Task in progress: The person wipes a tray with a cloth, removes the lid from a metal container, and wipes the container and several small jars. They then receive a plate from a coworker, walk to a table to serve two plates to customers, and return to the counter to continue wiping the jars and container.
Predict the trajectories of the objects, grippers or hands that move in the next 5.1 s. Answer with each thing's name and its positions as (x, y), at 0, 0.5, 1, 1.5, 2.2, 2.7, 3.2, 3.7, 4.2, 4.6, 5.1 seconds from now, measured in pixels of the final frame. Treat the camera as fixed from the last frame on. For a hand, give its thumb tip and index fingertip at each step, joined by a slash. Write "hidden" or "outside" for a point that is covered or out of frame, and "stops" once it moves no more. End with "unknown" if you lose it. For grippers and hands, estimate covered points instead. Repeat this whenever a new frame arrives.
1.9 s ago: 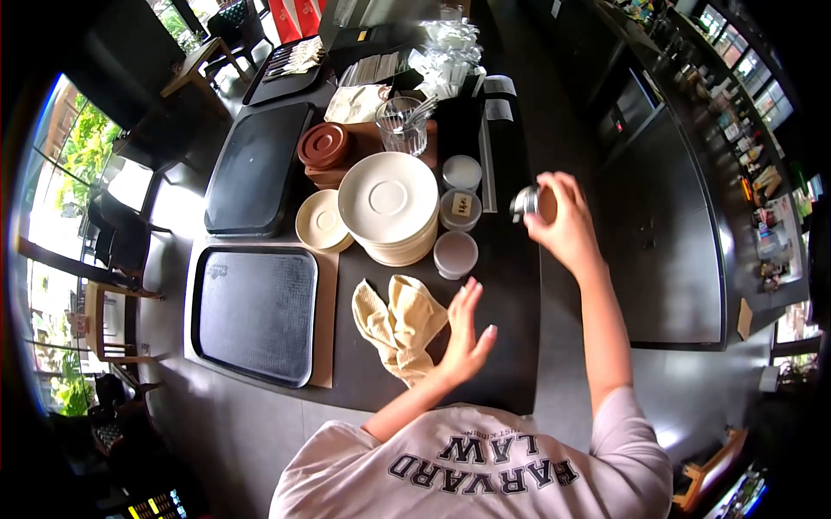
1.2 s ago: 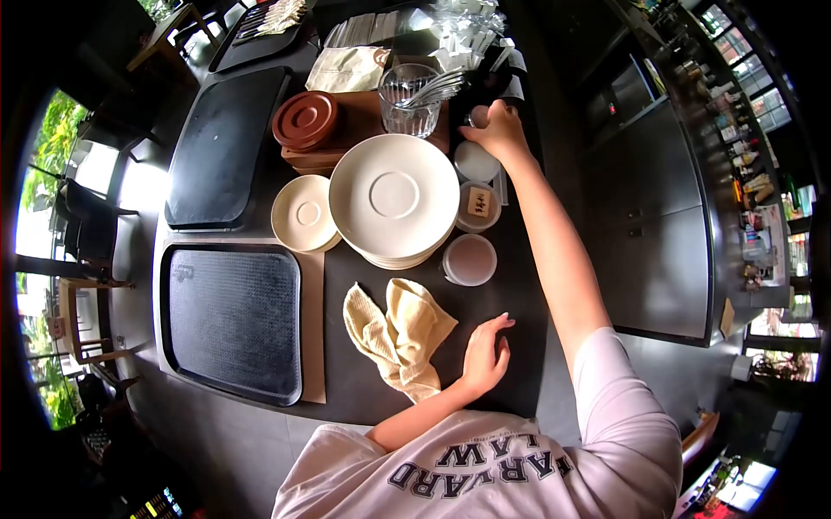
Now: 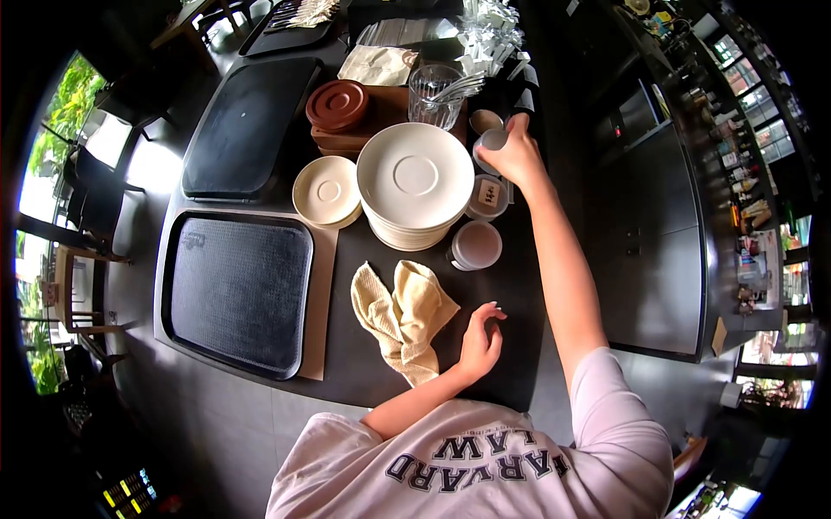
metal shaker with pale green mesh top: (490, 153) (533, 145) (589, 320) (601, 399) (618, 435) (623, 444) (610, 466) (609, 461) (613, 436) (623, 414) (617, 435)
translucent plastic lid: (493, 145) (560, 129) (652, 287) (641, 401) (681, 416) (688, 416) (663, 494) (651, 510) (654, 468) (664, 435) (654, 460)
left hand: (494, 329)/(492, 305) (504, 314)/(486, 281) (603, 383)/(555, 287) (609, 452)/(601, 393) (638, 505)/(656, 403) (622, 517)/(653, 386) (608, 518)/(625, 414) (589, 511)/(624, 435) (594, 490)/(629, 423) (614, 475)/(622, 404) (602, 488)/(621, 418)
right hand: (475, 146)/(512, 125) (548, 132)/(586, 100) (707, 392)/(731, 192) (647, 504)/(733, 318) (718, 503)/(774, 292) outside/(788, 317) unknown

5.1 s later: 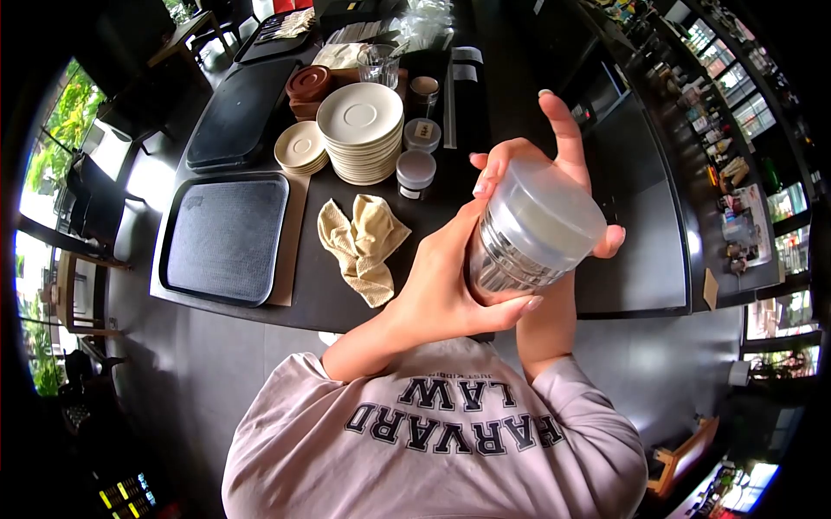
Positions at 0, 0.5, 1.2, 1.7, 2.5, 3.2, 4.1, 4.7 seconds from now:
metal shaker with pale green mesh top: (525, 241) (504, 225) (430, 210) (300, 218) (212, 220) (237, 203) (238, 201) (248, 218)
translucent plastic lid: (548, 211) (596, 140) (554, 208) (474, 207) (436, 223) stops
pale yellow cloth: (362, 244) (362, 244) (362, 244) (362, 244) (362, 244) (362, 244) (286, 214) (198, 236)
left hand: (527, 305)/(501, 194) (515, 271)/(473, 178) (442, 242)/(387, 175) (332, 251)/(275, 199) (205, 244)/(216, 203) (245, 235)/(236, 189) (248, 232)/(237, 184) (255, 260)/(249, 198)
right hand: (644, 255)/(535, 86) (649, 190)/(600, 93) (590, 219)/(540, 167) (529, 226)/(465, 153) (426, 229)/(445, 210) (404, 234)/(424, 229) (378, 216)/(360, 192) (253, 249)/(286, 199)

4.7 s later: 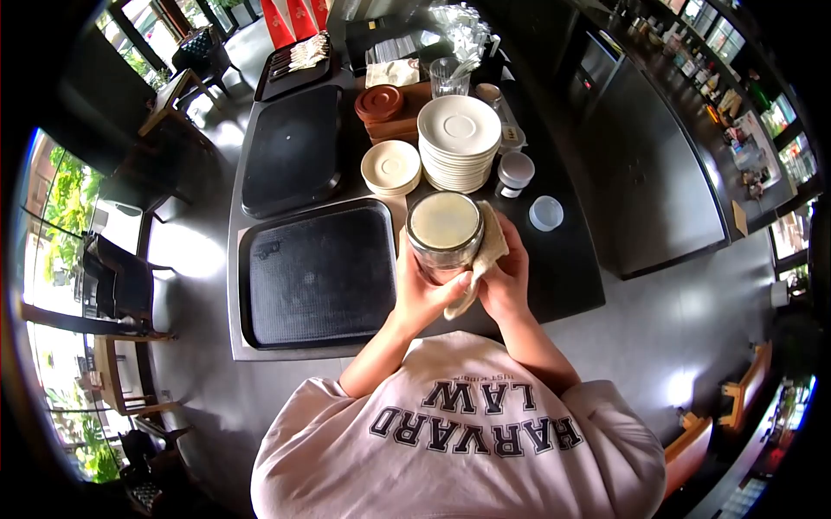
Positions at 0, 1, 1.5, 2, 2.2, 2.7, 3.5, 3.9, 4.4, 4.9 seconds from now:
metal shaker with pale green mesh top: (444, 235) (490, 261) (490, 259) (492, 247) (488, 259) (487, 264) (495, 241) (502, 252) (503, 238) (501, 250)
pale yellow cloth: (486, 250) (520, 260) (490, 258) (503, 252) (481, 258) (495, 266) (486, 287) (501, 287) (502, 276) (508, 259)
left hand: (472, 274)/(430, 215) (478, 313)/(455, 240) (469, 307)/(448, 235) (464, 289)/(431, 214) (467, 302)/(442, 228) (463, 302)/(445, 234) (477, 278)/(446, 212) (499, 299)/(453, 224) (494, 264)/(434, 197) (508, 293)/(454, 213)
right hand: (480, 262)/(480, 210) (519, 267)/(482, 213) (510, 260)/(463, 214) (505, 248)/(483, 206) (491, 282)/(474, 203) (508, 259)/(466, 221) (508, 213)/(470, 201) (521, 230)/(476, 210) (524, 230)/(486, 207) (520, 228)/(476, 217)

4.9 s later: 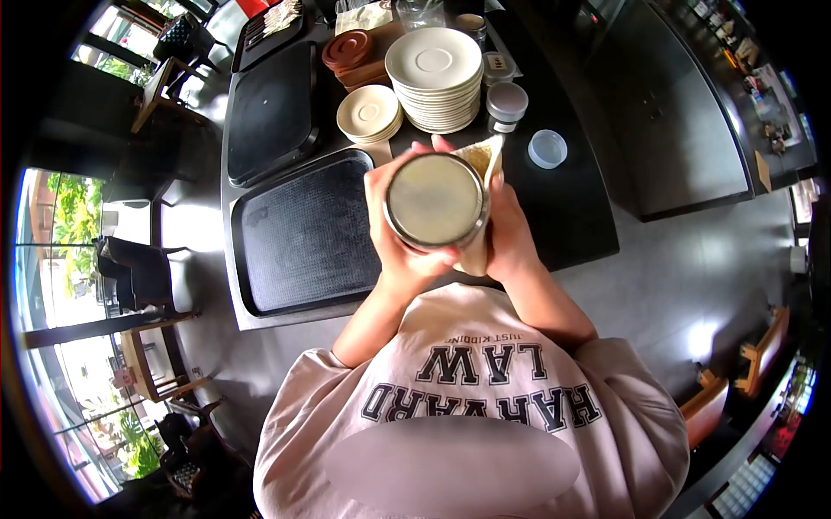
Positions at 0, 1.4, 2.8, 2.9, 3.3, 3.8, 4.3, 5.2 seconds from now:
metal shaker with pale green mesh top: (436, 204) (449, 200) (447, 152) stops
translucent plastic lid: (547, 149) (547, 149) (484, 138) (478, 134) (440, 148) (452, 148) stops
pale yellow cloth: (482, 208) (486, 197) (479, 224) stops
left hand: (471, 254)/(404, 158) (496, 233)/(370, 150) (473, 161)/(397, 146) (472, 161)/(398, 147) (465, 154)/(398, 145) (388, 136)/(353, 102) (385, 63)/(362, 53) unknown
right hand: (487, 169)/(436, 159) (492, 163)/(452, 152) (477, 163)/(469, 92) (467, 167)/(463, 95) (429, 166)/(425, 132) (445, 137)/(445, 94) (462, 45)/(486, 32) outside

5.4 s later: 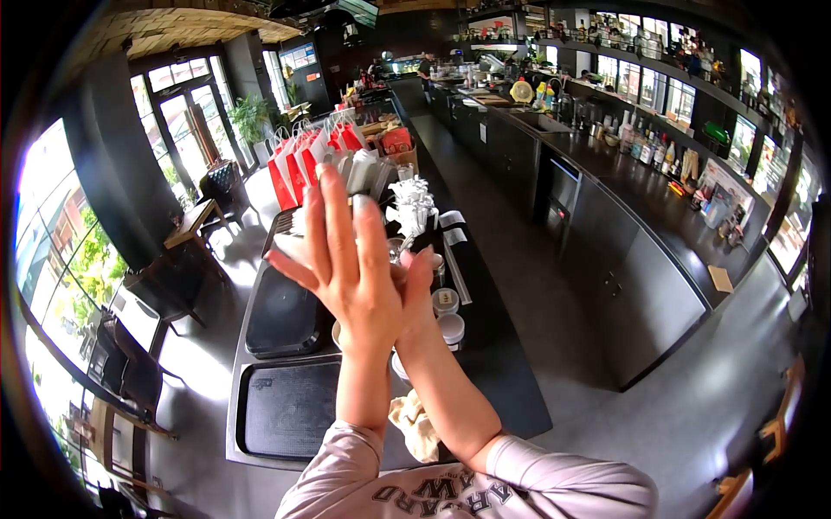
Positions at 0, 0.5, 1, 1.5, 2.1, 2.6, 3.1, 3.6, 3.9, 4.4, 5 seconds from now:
metal shaker with pale green mesh top: (401, 367) (401, 367) (401, 367) (401, 367) (401, 367) (401, 367) (401, 367) (410, 367) (397, 365) (372, 370) (390, 372)
translucent plastic lid: (401, 363) (401, 363) (401, 363) (401, 363) (401, 363) (401, 363) (401, 363) (408, 361) (390, 350) (369, 353) (393, 361)
large cream saucer: (301, 252) (379, 277) (453, 278) (431, 292) (395, 302) stops
right hand: (402, 251)/(353, 249) (444, 259)/(414, 258) (487, 260)/(440, 251) (494, 261)/(462, 243) (418, 277)/(421, 265) (414, 282)/(422, 265) (450, 269)/(458, 251) (429, 376)/(432, 356) (415, 373)/(412, 353) (387, 373)/(394, 337) (407, 363)/(399, 340)

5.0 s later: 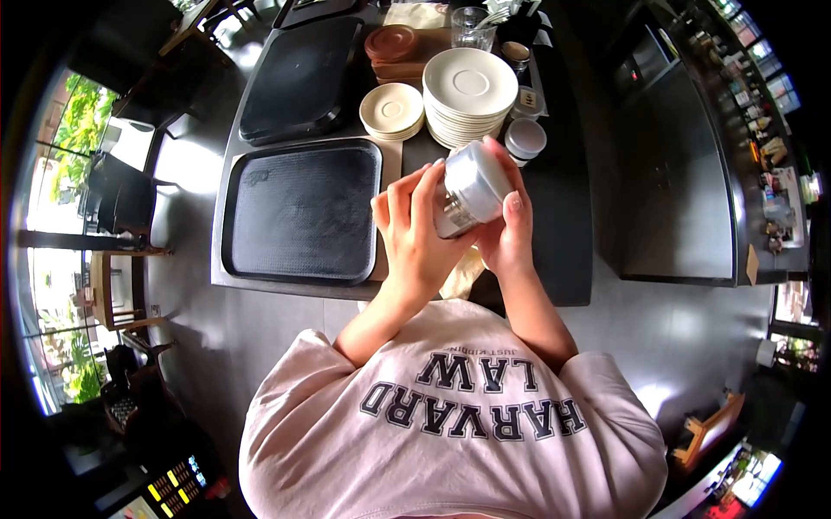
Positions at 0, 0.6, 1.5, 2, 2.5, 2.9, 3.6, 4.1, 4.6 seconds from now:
metal shaker with pale green mesh top: (469, 195) (583, 213) hidden hidden hidden hidden hidden hidden hidden
translucent plastic lid: (480, 179) (598, 205) hidden hidden hidden hidden hidden hidden hidden
white plates with lettered rim: hidden hidden hidden hidden hidden outside outside outside (688, 483)
left hand: (474, 221)/(441, 162) (586, 236)/(580, 186) (407, 367)/(370, 393) outside/(371, 518) outside outside outside outside (660, 487)/(673, 472)
right hand: (519, 196)/(489, 144) (617, 228)/(597, 181) (443, 101)/(437, 83) (455, 258)/(418, 234) outside outside outside outside (711, 449)/(696, 451)

